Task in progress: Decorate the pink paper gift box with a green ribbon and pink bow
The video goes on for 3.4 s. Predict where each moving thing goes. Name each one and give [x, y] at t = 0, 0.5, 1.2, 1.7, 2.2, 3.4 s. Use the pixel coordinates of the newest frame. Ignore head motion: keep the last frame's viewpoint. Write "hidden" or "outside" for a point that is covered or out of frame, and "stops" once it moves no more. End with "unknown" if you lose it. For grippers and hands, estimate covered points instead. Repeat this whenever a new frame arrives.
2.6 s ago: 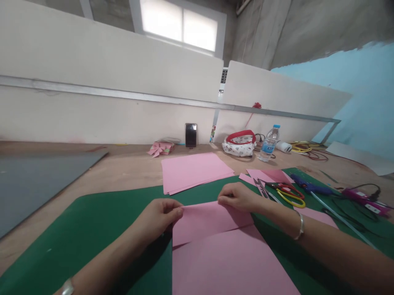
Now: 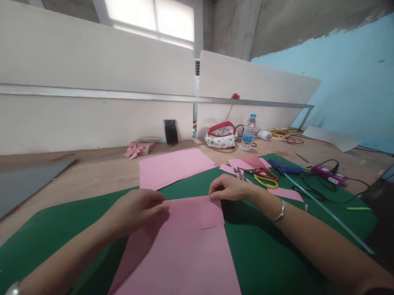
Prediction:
folded pink paper sheet: [182, 246] [184, 239] [178, 237] [177, 237] [185, 237] [178, 236]

